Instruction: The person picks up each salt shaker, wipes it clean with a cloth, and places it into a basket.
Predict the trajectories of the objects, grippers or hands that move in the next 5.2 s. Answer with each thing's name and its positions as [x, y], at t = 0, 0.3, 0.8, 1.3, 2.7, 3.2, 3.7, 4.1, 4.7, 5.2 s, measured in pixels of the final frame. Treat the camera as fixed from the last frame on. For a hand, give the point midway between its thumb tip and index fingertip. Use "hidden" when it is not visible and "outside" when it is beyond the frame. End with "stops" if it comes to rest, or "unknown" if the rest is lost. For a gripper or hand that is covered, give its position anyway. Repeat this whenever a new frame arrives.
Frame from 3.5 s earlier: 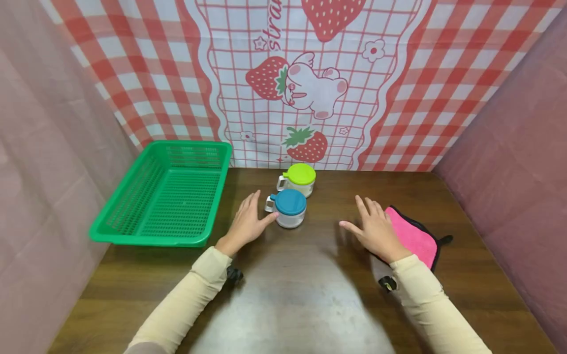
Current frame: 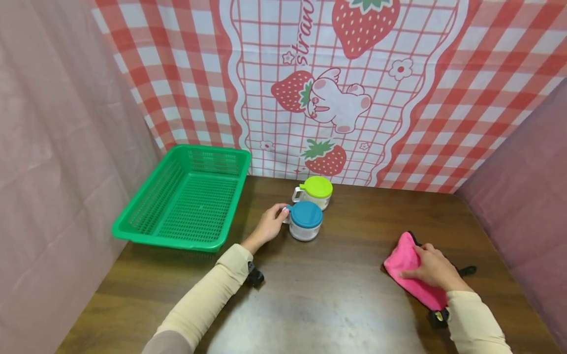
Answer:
pink cloth with black trim: [416, 272] [418, 276] [417, 278] [416, 279] [417, 277] [410, 273] [406, 270] [398, 268] [385, 260] [375, 259]
right hand: [410, 259] [408, 262] [409, 265] [410, 265] [405, 254] [401, 249] [399, 250] [393, 247] [382, 238] [372, 238]

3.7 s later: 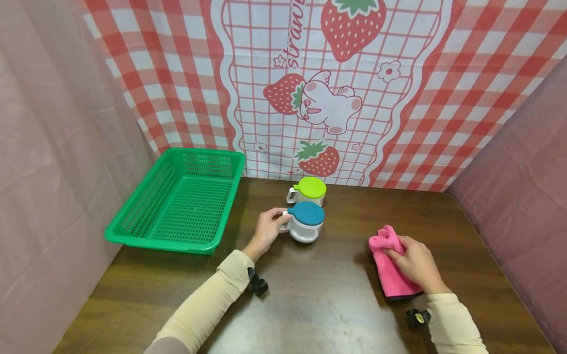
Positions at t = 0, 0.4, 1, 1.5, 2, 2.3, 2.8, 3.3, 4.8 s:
pink cloth with black trim: [392, 264] [384, 261] [373, 254] [363, 255] [357, 256] [354, 258] [341, 258] [326, 259] [336, 263]
left hand: [296, 213] [295, 213] [294, 212] [294, 214] [297, 217] [298, 217] [300, 217] [302, 220] [304, 227]
right hand: [391, 247] [386, 245] [374, 236] [365, 236] [358, 238] [355, 239] [343, 238] [336, 241] [343, 247]

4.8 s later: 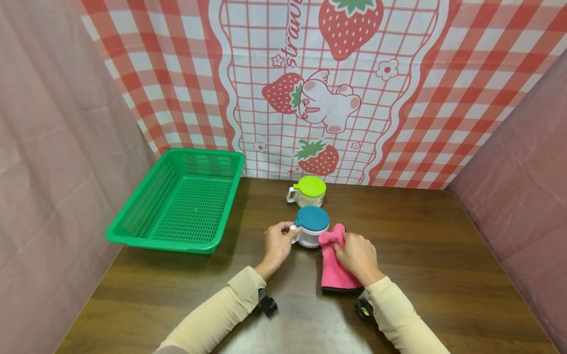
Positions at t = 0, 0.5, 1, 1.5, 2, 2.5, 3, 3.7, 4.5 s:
pink cloth with black trim: [336, 262] [326, 262] [322, 262] [315, 263] [326, 268] [339, 263] [335, 256] [336, 263] [341, 264]
right hand: [343, 246] [338, 247] [335, 245] [328, 247] [333, 250] [344, 246] [341, 240] [339, 246] [338, 244]

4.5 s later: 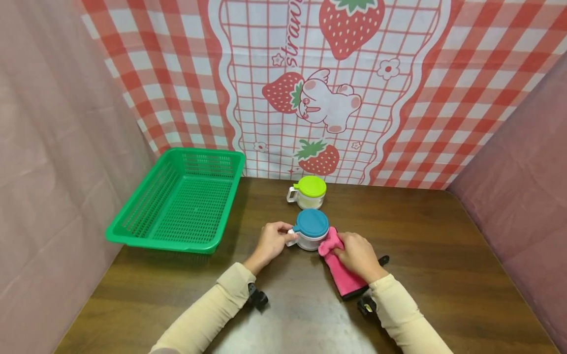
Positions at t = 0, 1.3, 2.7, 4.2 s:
salt shaker with blue lid: [311, 229] [311, 233] [308, 234] [308, 244]

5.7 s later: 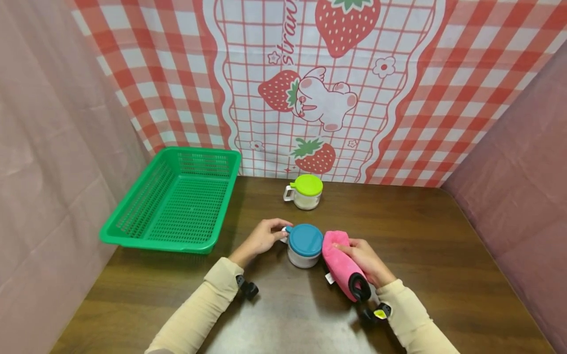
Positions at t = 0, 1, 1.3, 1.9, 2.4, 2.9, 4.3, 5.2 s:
pink cloth with black trim: [343, 265] [342, 271] [343, 270] [345, 264] [346, 263] [345, 260] [336, 238] [342, 248]
right hand: [338, 246] [337, 253] [337, 252] [337, 247] [338, 246] [336, 242] [328, 228] [333, 236]

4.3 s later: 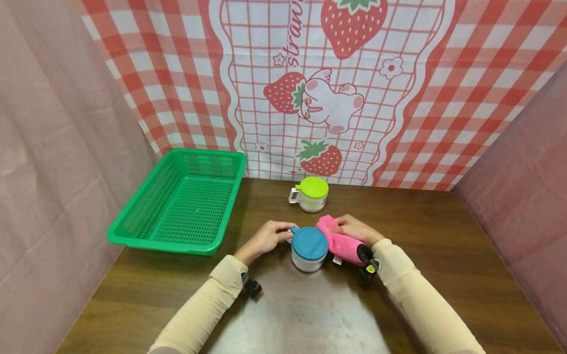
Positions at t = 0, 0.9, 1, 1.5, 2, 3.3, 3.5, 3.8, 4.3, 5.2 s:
pink cloth with black trim: [342, 242] [348, 252] [351, 255] [351, 255] [341, 245] [324, 234] [326, 235] [330, 243] [339, 246] [345, 248]
right hand: [333, 231] [338, 239] [341, 243] [340, 241] [331, 230] [309, 224] [308, 226] [312, 228] [326, 229] [338, 233]

